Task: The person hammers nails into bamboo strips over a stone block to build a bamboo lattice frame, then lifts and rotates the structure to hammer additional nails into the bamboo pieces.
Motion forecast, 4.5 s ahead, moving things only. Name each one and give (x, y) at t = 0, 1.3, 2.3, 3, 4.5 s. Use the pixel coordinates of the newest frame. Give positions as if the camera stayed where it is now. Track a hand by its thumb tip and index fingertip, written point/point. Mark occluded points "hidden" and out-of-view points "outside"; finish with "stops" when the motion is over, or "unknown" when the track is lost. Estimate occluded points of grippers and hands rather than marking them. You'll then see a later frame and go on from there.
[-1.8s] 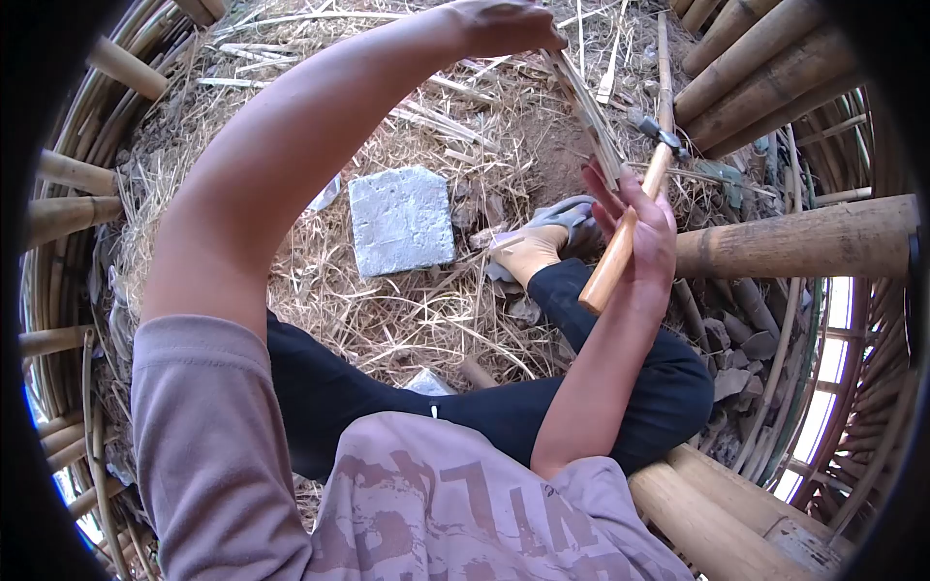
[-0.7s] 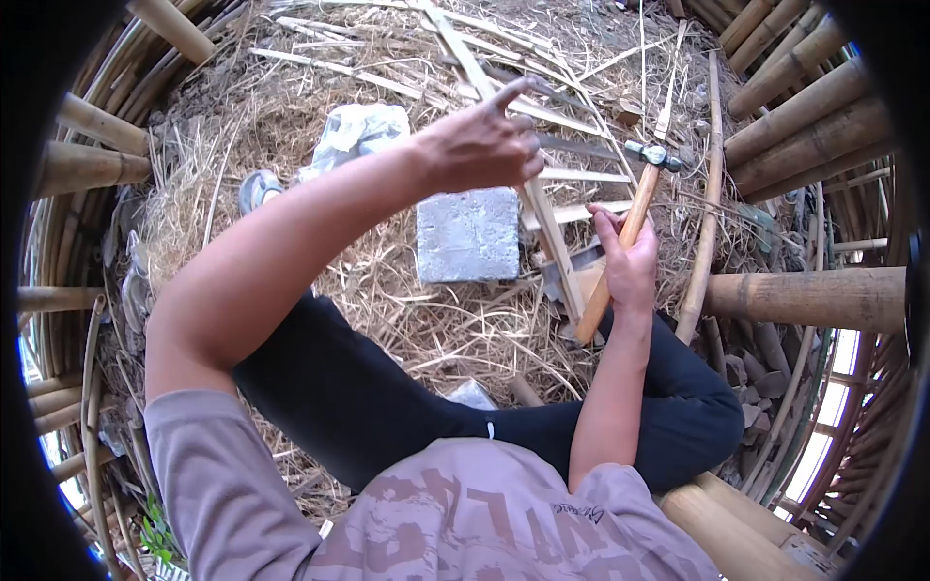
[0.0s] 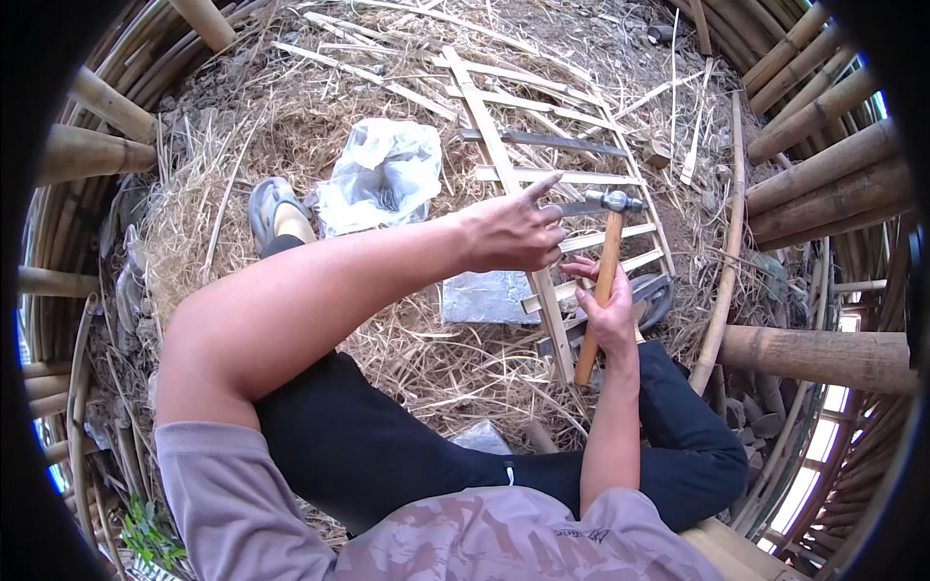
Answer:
bamboo lattice frame: (559, 177) (601, 159) (601, 178) (589, 192) (579, 197)
hammer with wooden handle: (606, 276) (756, 377) (727, 372) (724, 373) (720, 377)
left hand: (527, 243)/(533, 239) (619, 209)/(643, 204) (576, 232)/(605, 235) (544, 253)/(576, 260) (528, 256)/(563, 263)
right hand: (577, 292)/(587, 265) (759, 355)/(753, 352) (740, 348)/(726, 347) (734, 348)/(721, 346) (733, 348)/(717, 348)

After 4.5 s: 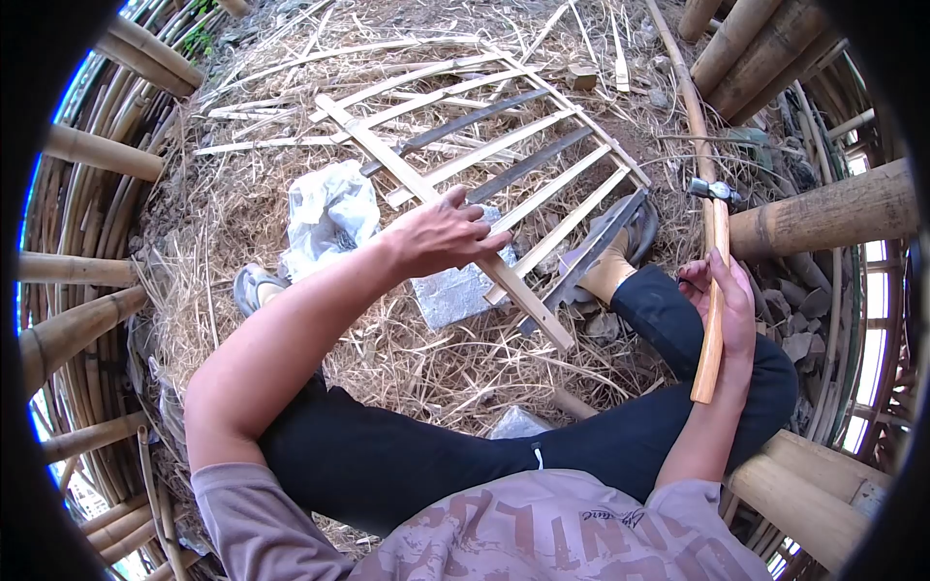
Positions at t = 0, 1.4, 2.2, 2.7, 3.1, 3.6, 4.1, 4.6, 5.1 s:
bamboo lattice frame: (487, 163) (507, 152) (324, 133) (308, 159) (300, 120) (299, 126) (303, 147) (313, 176) (343, 244)
hammer with wooden handle: (716, 288) (749, 293) (745, 295) (738, 290) (735, 291) (733, 288) (735, 289) (734, 289) (732, 298)
left hand: (463, 242)/(501, 233) (452, 249)/(473, 236) (287, 151)/(301, 119) (310, 142)/(331, 112) (273, 51)/(264, 36) (244, 65)/(221, 52) (266, 110)/(237, 101) (276, 170)/(268, 126) (341, 358)/(302, 277)
right hand: (717, 248)/(702, 254) (758, 252)/(739, 254) (756, 254)/(735, 256) (748, 254)/(729, 256) (743, 249)/(725, 256) (740, 248)/(723, 252) (742, 248)/(722, 255) (741, 249)/(723, 259) (742, 253)/(723, 264)

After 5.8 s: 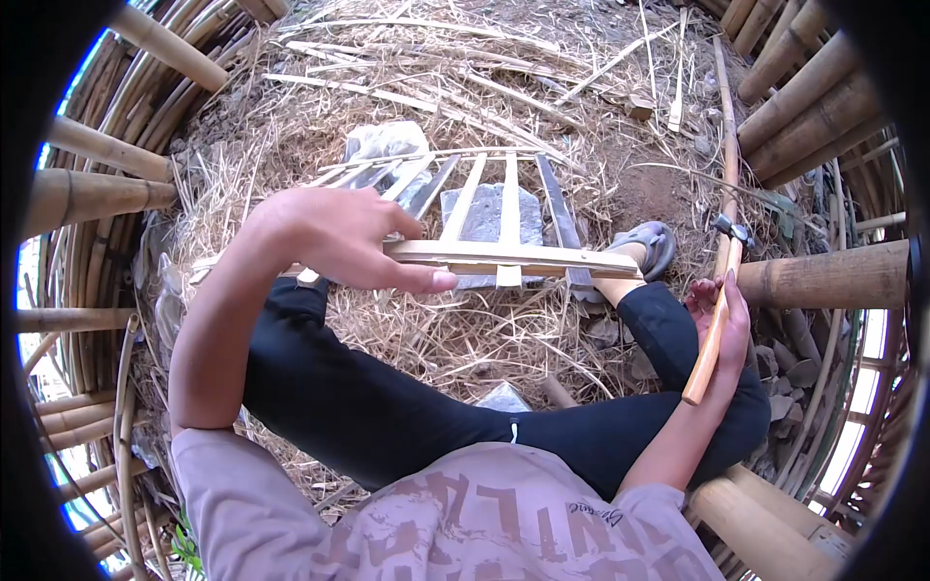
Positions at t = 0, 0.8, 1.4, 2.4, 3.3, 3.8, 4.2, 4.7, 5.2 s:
bamboo lattice frame: (424, 200) (446, 204) (427, 213) (441, 208) (427, 224) (428, 224) (433, 217) (433, 202) (389, 221)
hammer with wooden handle: (721, 308) (661, 296) (657, 280) (656, 284) (652, 291) stops
left hand: (451, 289)/(392, 256) (438, 329)/(407, 261) (405, 261)/(410, 227) (425, 276)/(432, 251) (356, 187)/(362, 155) (391, 243)/(372, 237) (434, 261)/(418, 246) (429, 338)/(479, 229) (129, 211)/(139, 199)
right hand: (733, 274)/(717, 278) (647, 256)/(641, 262) (615, 272)/(652, 251) (628, 271)/(654, 252) (629, 285)/(647, 257) stops

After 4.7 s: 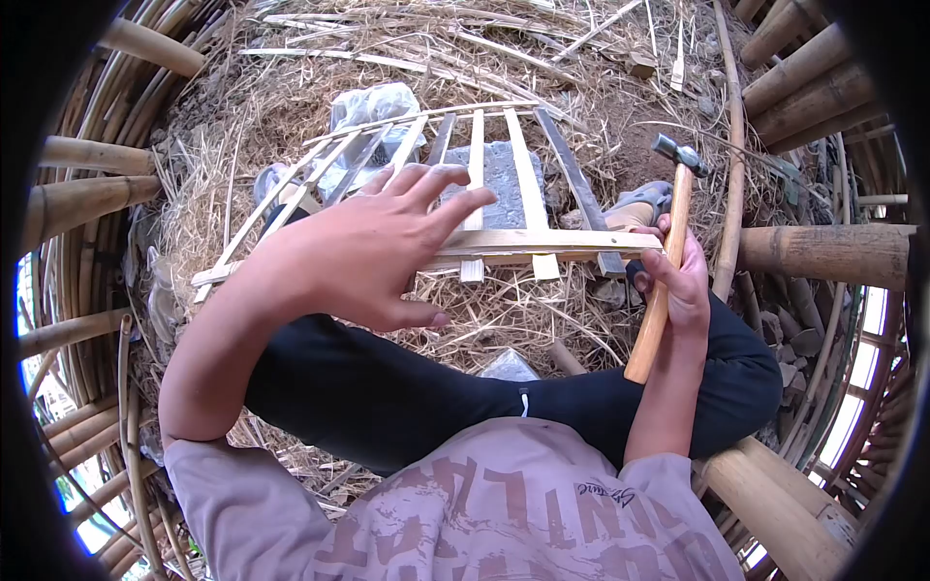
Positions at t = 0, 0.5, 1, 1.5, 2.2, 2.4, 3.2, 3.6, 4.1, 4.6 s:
bamboo lattice frame: (429, 163) (380, 187) (339, 183) (350, 64) (402, 27) (421, 27) (429, 26) outside (403, 44) (402, 90)
hammer with wooden handle: (668, 259) (671, 257) (690, 230) (726, 66) (680, 26) (683, 37) (691, 43) (796, 72) (728, 105) (646, 159)
left hand: (432, 314)/(483, 189) (102, 212)/(113, 197) (182, 271)/(192, 239) (144, 130)/(156, 109) (148, 121)/(156, 104) (143, 121)/(154, 105) (139, 116)/(158, 94) unknown
right hand: (646, 247)/(659, 218) (645, 247)/(660, 218) (679, 203)/(671, 188) (686, 15)/(667, 23) outside outside outside unknown

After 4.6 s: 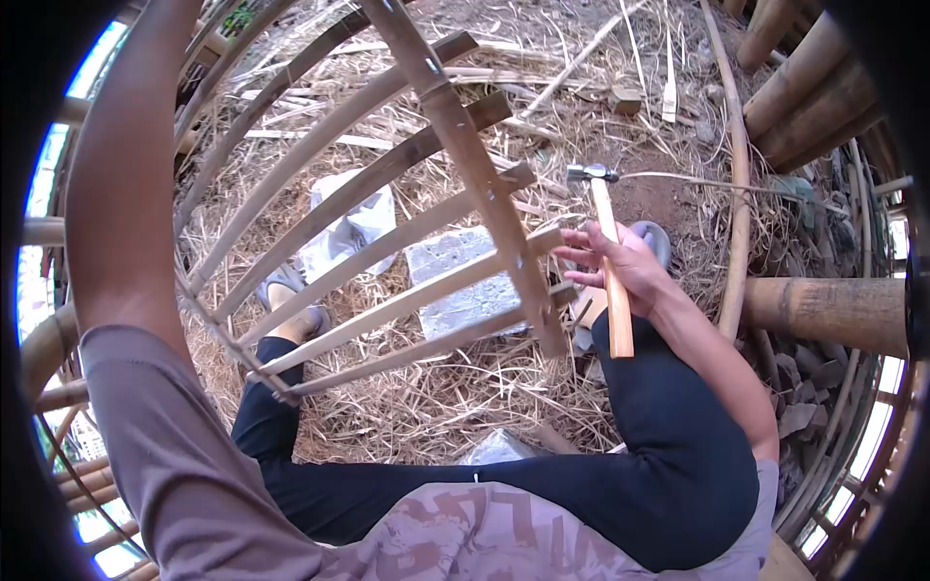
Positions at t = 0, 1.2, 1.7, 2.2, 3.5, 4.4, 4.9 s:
bamboo lattice frame: (341, 211) hidden hidden hidden (397, 210) (410, 223) (413, 226)
hammer with wooden handle: (610, 254) hidden hidden hidden (512, 376) (514, 366) (516, 356)

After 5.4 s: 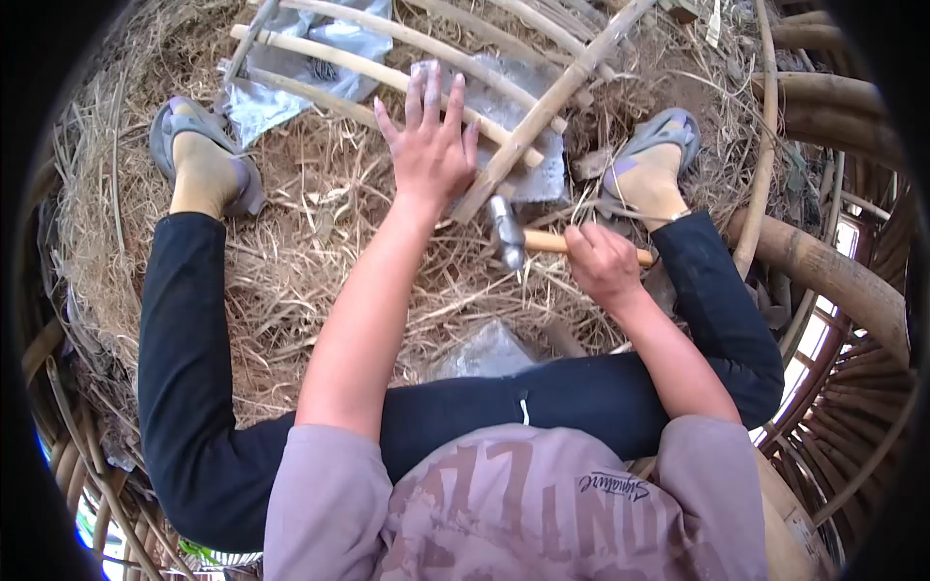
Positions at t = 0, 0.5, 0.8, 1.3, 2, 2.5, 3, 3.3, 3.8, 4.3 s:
bamboo lattice frame: (436, 41) (431, 44) (426, 48) (442, 19) (476, 7) (464, 0) (437, 12) (437, 12) outside outside
hammer with wooden handle: (567, 245) (571, 229) (576, 239) (571, 231) (783, 129) (781, 106) (777, 136) (776, 137) (777, 138) hidden
left hand: (473, 122)/(461, 78) (474, 121)/(463, 78) (476, 122)/(465, 80) (474, 122)/(467, 78) (477, 108)/(451, 65) outside/(394, 23) (377, 18)/(365, 30) (378, 21)/(381, 24) outside outside
right hand: (572, 234)/(567, 224) (573, 235)/(574, 224) (570, 232)/(576, 226) (566, 236)/(573, 225) (769, 107)/(752, 114) (784, 77)/(762, 75) (785, 107)/(767, 113) stops

